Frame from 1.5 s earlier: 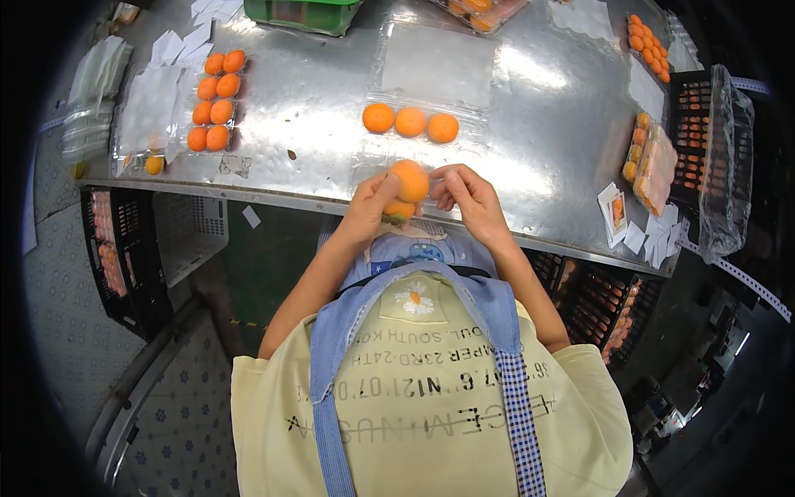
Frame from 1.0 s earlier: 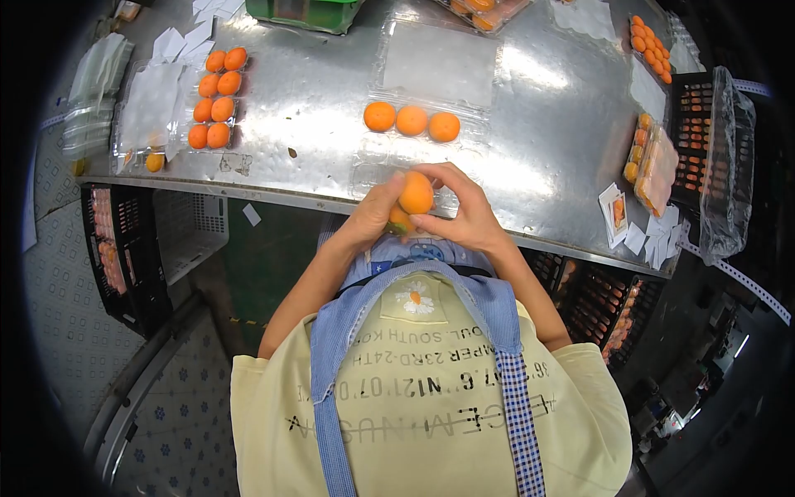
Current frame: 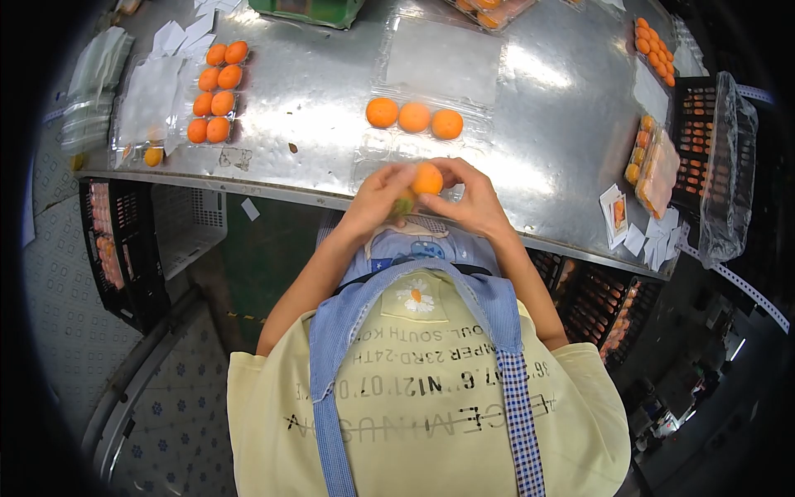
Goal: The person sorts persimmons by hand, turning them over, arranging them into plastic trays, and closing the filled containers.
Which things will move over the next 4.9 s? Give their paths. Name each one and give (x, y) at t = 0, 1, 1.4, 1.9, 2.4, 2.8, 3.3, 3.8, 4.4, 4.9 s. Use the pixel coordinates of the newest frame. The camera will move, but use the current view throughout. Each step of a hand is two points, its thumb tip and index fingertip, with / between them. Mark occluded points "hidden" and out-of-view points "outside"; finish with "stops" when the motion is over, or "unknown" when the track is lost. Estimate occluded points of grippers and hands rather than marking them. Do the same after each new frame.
orange persimmon: (426, 180) (438, 155) (516, 181) stops
persimmon with green calyx: (401, 203) (393, 167) (401, 173) (450, 169) (758, 216) hidden hidden hidden hidden hidden
clear clamshell box of mixed persimmons: hidden hidden hidden hidden outside outside outside outside (358, 121) (376, 123)
left hand: (405, 164)/(419, 176) (369, 155)/(402, 147) (384, 158)/(409, 154) (398, 156)/(417, 157) (362, 156)/(351, 129) (424, 171)/(415, 140) outside outside (331, 167)/(317, 159) (314, 114)/(315, 107)
right hand: (425, 197)/(432, 164) (430, 175)/(435, 146) (418, 181)/(419, 159) (444, 183)/(452, 154) (758, 226)/(748, 202) (662, 58)/(653, 49) outside outside (408, 92)/(422, 92) (366, 66)/(382, 50)

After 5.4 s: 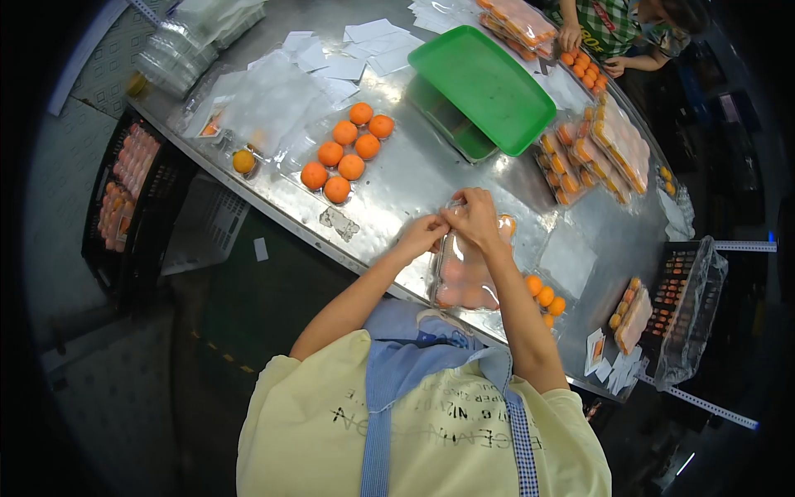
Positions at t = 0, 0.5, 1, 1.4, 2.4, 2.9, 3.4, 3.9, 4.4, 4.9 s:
clear clamshell box of mixed persimmons: (473, 261) (471, 263) (470, 260) (483, 246) (470, 241) (472, 241) (469, 241) (476, 245) (479, 245) (481, 254)
left hand: (446, 227)/(447, 229) (440, 228)/(443, 233) (438, 233)/(439, 237) (461, 227)/(453, 212) (423, 216)/(425, 198) (421, 217)/(425, 202) (423, 217)/(427, 203) (436, 233)/(439, 211) (486, 264)/(482, 263) (493, 271)/(487, 274)
right hand: (448, 210)/(459, 199) (441, 211)/(452, 205) (454, 205)/(462, 195) (526, 224)/(527, 228) (431, 218)/(439, 202) (420, 211)/(434, 200) (499, 227)/(501, 217) (491, 227)/(494, 221) (506, 281)/(515, 272) (471, 314)/(471, 317)

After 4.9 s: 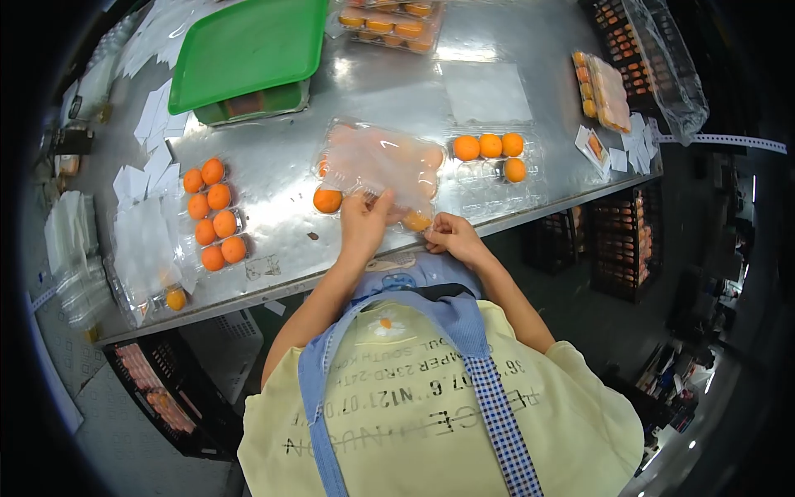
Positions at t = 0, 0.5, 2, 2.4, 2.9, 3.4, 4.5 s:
orange persimmon: (514, 170) (514, 170) (534, 143) (549, 142) stops
partly filled clear plastic tray: (494, 153) (494, 153) (506, 136) (524, 130) (529, 126) stops
clear clamshell box of mixed persimmons: (379, 176) (391, 174) (425, 184) (421, 179) (424, 173) stops
reddish-orange persimmon: (394, 201) (394, 201) (444, 215) (439, 214) (443, 209) stops
yellow-orange persimmon: (417, 219) (417, 219) (472, 202) (470, 204) (470, 200) stops
orange persimmon: (328, 199) hidden (402, 230) (392, 221) stops
left hand: (392, 190)/(393, 195) (411, 103)/(404, 115) (366, 142)/(360, 144) (368, 128)/(359, 130) (355, 195)/(351, 189) (382, 210)/(381, 201) (471, 238)/(451, 196)
right hand: (425, 233)/(429, 234) (450, 218)/(450, 218) (540, 95)/(536, 102) (560, 105)/(565, 100) (463, 223)/(456, 195) (465, 218)/(462, 190) (480, 214)/(458, 193)

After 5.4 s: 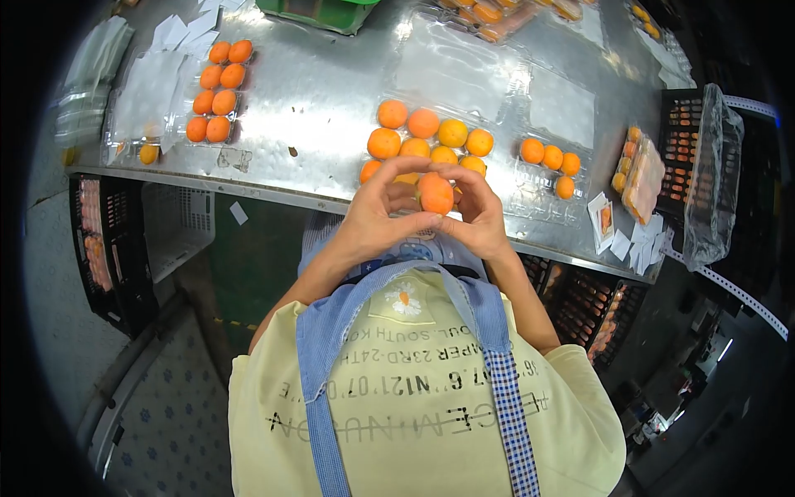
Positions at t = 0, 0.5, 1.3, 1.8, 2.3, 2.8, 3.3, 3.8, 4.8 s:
reddish-orange persimmon: (435, 194) (448, 208) (328, 183) (218, 103) (201, 54) stops
orange persimmon: (422, 123) (422, 123) (422, 123) (422, 123) hidden hidden hidden (425, 123) (362, 149)
left hand: (435, 224)/(427, 161) (454, 230)/(446, 183) (306, 157)/(338, 160) (192, 141)/(208, 132) (185, 158)/(183, 154) (189, 154)/(189, 152) (183, 151)/(185, 147) (249, 139)/(251, 135) (346, 157)/(366, 124)
right hand: (434, 222)/(439, 173) (462, 209)/(455, 184) (331, 199)/(327, 158) (203, 119)/(206, 86) (189, 62)/(196, 43) (189, 61)/(196, 43) (354, 89)/(362, 70) (420, 128)/(430, 106) (398, 153)/(398, 139)

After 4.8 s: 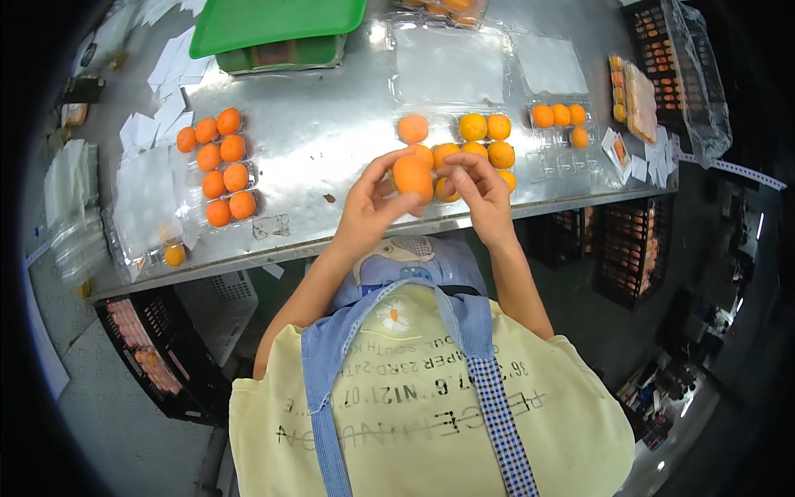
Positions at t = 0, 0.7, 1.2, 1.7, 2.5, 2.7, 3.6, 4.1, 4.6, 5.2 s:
orange persimmon: (412, 178) (521, 183) (579, 164) hidden hidden hidden hidden hidden hidden hidden
yellow-orange persimmon: (504, 181) (504, 181) (504, 181) (504, 181) (501, 185) (502, 186) (523, 174) (567, 139) (557, 141) (554, 148)
left hand: (413, 193)/(414, 155) (532, 204)/(530, 162) (564, 173)/(554, 168) (479, 151)/(469, 140) (438, 198)/(432, 188) (440, 201)/(433, 193) (523, 164)/(532, 162) (545, 179)/(533, 165) (539, 162)/(529, 160) (459, 184)/(442, 168)
right hand: (456, 172)/(446, 158) (536, 166)/(523, 163) (595, 169)/(588, 145) (702, 83)/(696, 76) (517, 195)/(507, 178) (515, 193)/(507, 178) (547, 195)/(542, 157) (578, 149)/(583, 126) (574, 152)/(574, 130) (559, 156)/(559, 143)

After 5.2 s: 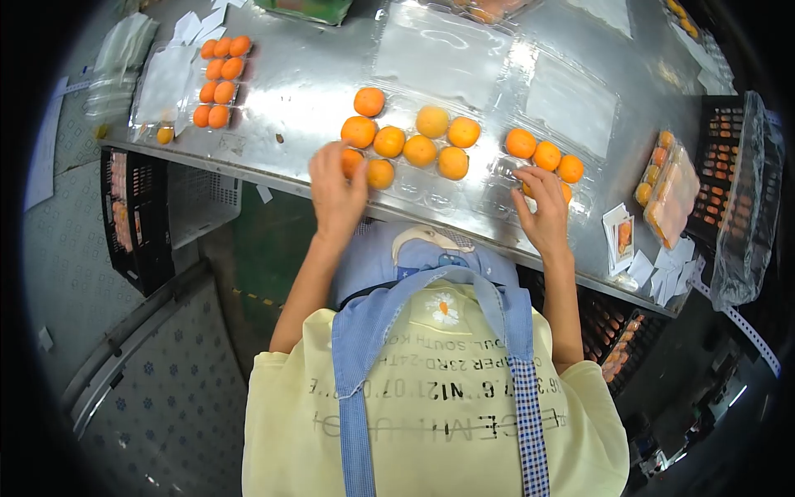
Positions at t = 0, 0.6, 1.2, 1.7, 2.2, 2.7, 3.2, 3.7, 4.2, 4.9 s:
orange persimmon: (349, 163) (345, 166) (427, 186) (451, 203) (501, 219) (532, 214) (528, 211) hidden hidden (535, 213)
orange persimmon: (359, 132) (359, 132) (359, 132) (359, 132) (359, 132) (359, 132) (359, 132) (358, 136) (345, 137) (429, 177)
left hand: (372, 167)/(358, 143) (350, 176)/(333, 150) (419, 198)/(426, 154) (437, 198)/(463, 185) (498, 229)/(493, 199) (474, 206)/(475, 191) (369, 141)/(354, 117) (364, 146)/(352, 113) (353, 135)/(338, 112) (406, 147)/(446, 157)
right hand: (518, 192)/(521, 174) (481, 197)/(479, 185) (455, 215)/(464, 171) (470, 204)/(468, 179) (503, 235)/(518, 205) (530, 226)/(545, 206) (532, 213)/(541, 198) (506, 206)/(505, 196) (501, 203)/(500, 194) (457, 180)/(453, 162)

